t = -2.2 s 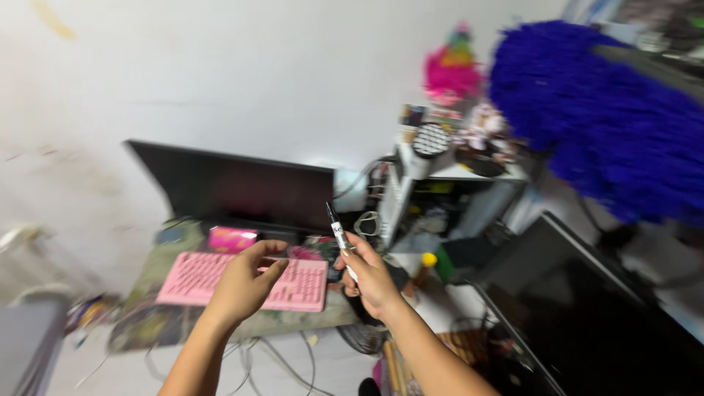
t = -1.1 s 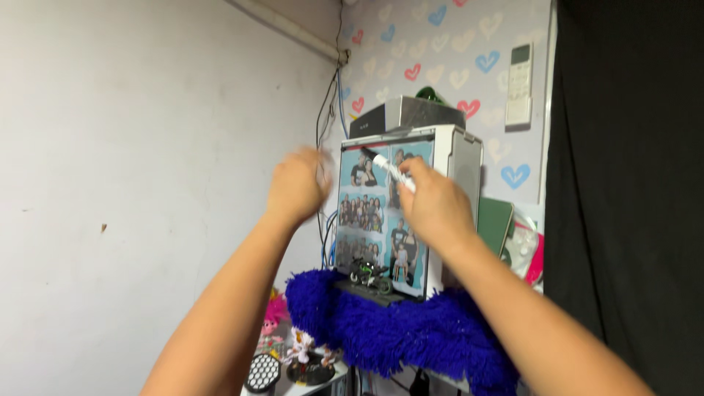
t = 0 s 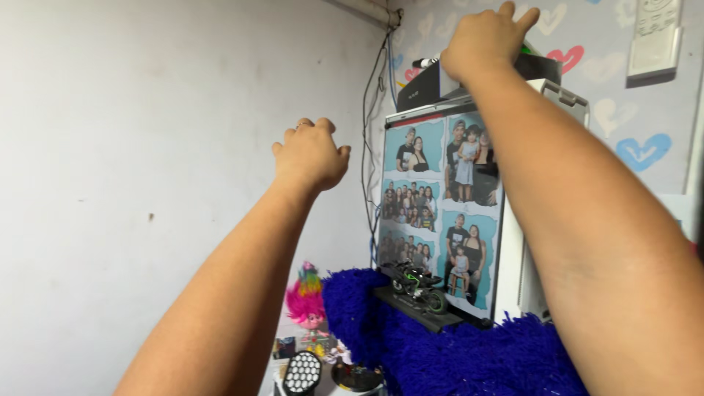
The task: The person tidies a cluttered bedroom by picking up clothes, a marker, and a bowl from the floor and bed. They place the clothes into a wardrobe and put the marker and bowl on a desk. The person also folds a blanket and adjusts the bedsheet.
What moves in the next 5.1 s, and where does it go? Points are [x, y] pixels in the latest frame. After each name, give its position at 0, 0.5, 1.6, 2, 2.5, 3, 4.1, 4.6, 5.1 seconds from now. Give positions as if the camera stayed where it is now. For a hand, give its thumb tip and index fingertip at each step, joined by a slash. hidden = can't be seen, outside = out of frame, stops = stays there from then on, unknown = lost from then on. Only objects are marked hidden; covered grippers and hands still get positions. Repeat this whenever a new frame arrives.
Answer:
left hand: [344, 151]/[327, 132] [315, 178]/[306, 143] unknown
right hand: [455, 54]/[471, 45] [358, 69]/[361, 59] unknown

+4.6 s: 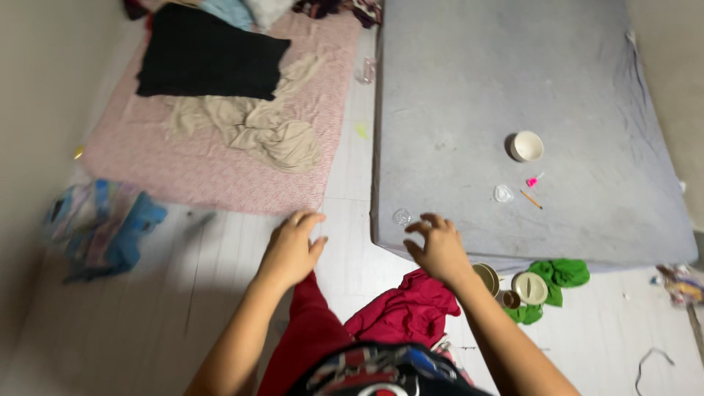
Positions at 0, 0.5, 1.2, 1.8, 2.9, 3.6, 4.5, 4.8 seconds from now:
white bowl: [527, 146] [527, 146] [527, 146] [527, 146] [527, 146] [516, 152] stops
clear plastic lid: [503, 194] [503, 194] [503, 194] [503, 194] [503, 194] [503, 195] [523, 154] [523, 154]
pink bubble wand: [532, 180] [532, 180] [532, 180] [532, 180] [532, 180] [532, 180] [484, 194] [484, 204]
left hand: [322, 241]/[321, 219] [337, 76]/[341, 62] [453, 67]/[465, 61] [465, 25]/[460, 43] [505, 129]/[508, 124] [502, 144]/[502, 145] stops
right hand: [408, 246]/[408, 231] [403, 138]/[409, 129] [481, 92]/[494, 89] [523, 73]/[536, 76] [487, 194]/[483, 207] [495, 205]/[493, 207] [504, 186]/[504, 189] [513, 183]/[508, 184]

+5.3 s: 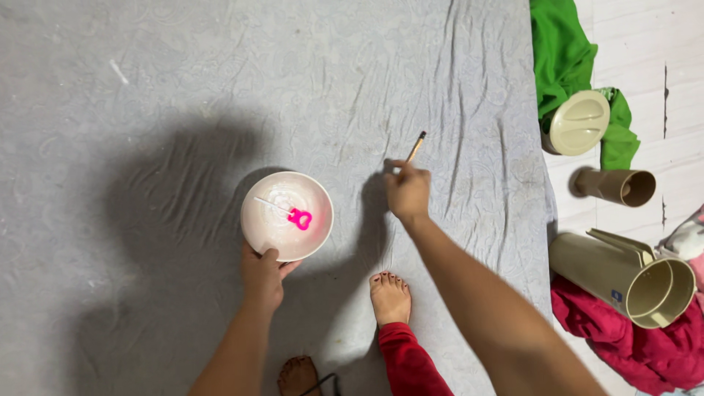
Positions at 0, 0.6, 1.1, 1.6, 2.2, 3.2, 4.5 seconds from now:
white bowl: [287, 217] [326, 279] [446, 392] hidden hidden hidden outside
yellow pencil: [415, 150] [455, 296] outside hidden hidden hidden outside
left hand: [278, 252]/[263, 225] [291, 312]/[284, 270] outside/[359, 382] unknown
right hand: [393, 176]/[396, 166] [436, 320]/[446, 301] outside outside unknown

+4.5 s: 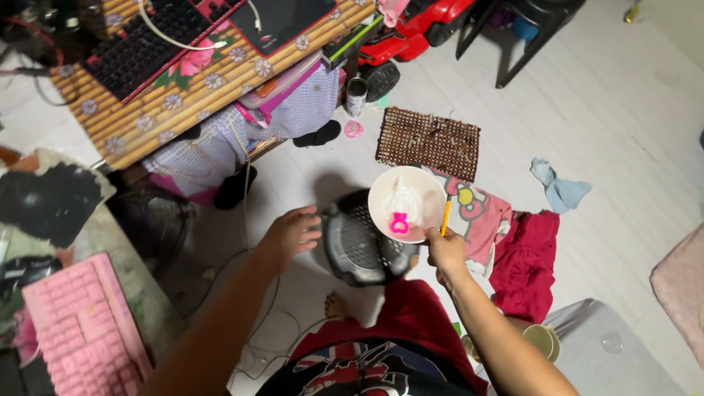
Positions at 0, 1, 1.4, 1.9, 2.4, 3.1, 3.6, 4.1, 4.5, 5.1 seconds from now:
white bowl: [407, 205] [380, 156] [364, 158] [363, 141] stops
yellow pencil: [445, 217] [399, 160] [380, 163] [382, 135] hidden hidden hidden hidden hidden hidden
black plastic stool: [368, 236] [308, 197] [308, 197] [308, 197] [308, 197] [308, 197] [308, 197] [308, 197] [308, 197] hidden
Hello Kitty pillow: [475, 225] [475, 225] [475, 225] [475, 225] [475, 225] [475, 225] [444, 206] [441, 209] [435, 210] [451, 198]
red garment: [528, 264] [528, 264] [528, 264] [528, 264] [528, 264] [528, 264] [528, 264] [528, 264] [525, 262] [565, 225]
left hand: [313, 218]/[315, 211] [365, 122]/[360, 118] [355, 137]/[352, 134] [355, 129]/[353, 126] [373, 124]/[372, 119] [401, 209]/[393, 203] [403, 217]/[384, 210] [396, 220]/[383, 212] [387, 206]/[382, 207] [448, 175]/[441, 182]
right hand: [429, 231]/[427, 237] [388, 165]/[389, 166] [370, 167]/[372, 169] [380, 144]/[385, 138] [407, 207]/[419, 205] [435, 286]/[436, 292] [464, 268]/[483, 272] [458, 266]/[468, 272] [481, 270]/[486, 272] [555, 254]/[543, 253]

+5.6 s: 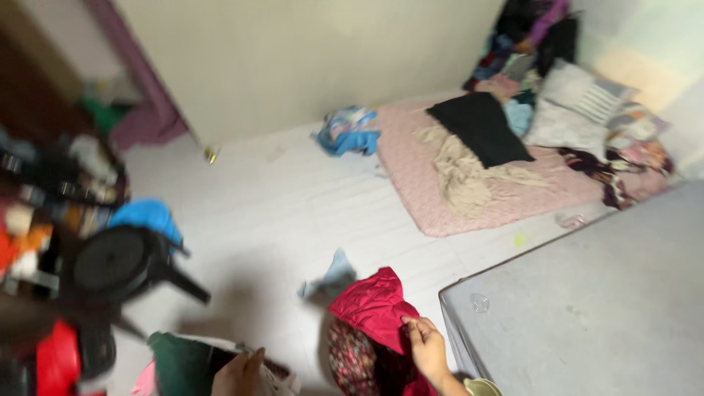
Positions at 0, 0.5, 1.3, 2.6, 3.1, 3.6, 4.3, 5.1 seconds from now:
Hello Kitty pillow: [215, 369] [302, 206] [433, 79] [488, 127] stops
red garment: [380, 324] [411, 231] [501, 115] outside outside hidden hidden hidden
left hand: [261, 357]/[255, 359] [306, 196]/[308, 200] [440, 56]/[435, 59] [550, 18]/[556, 19] outside [605, 33]/[613, 25] [639, 102]/[651, 101] [688, 114]/[693, 119]
right hand: [411, 322]/[404, 319] [422, 237]/[422, 228] [509, 125]/[510, 123] [552, 6]/[562, 0] [574, 22]/[587, 20] [594, 52]/[604, 53] [635, 133]/[639, 143] [680, 131]/[684, 140]

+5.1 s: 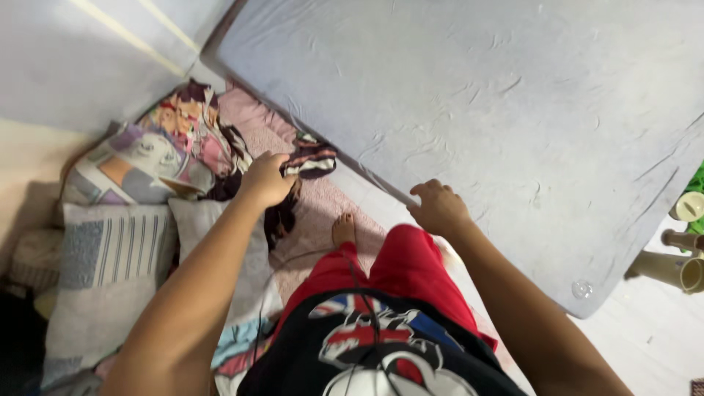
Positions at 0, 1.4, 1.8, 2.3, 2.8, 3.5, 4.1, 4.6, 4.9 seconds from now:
left hand: [296, 180]/[286, 163] outside outside outside outside outside outside outside outside
right hand: [409, 213]/[413, 196] outside outside outside outside outside outside outside outside

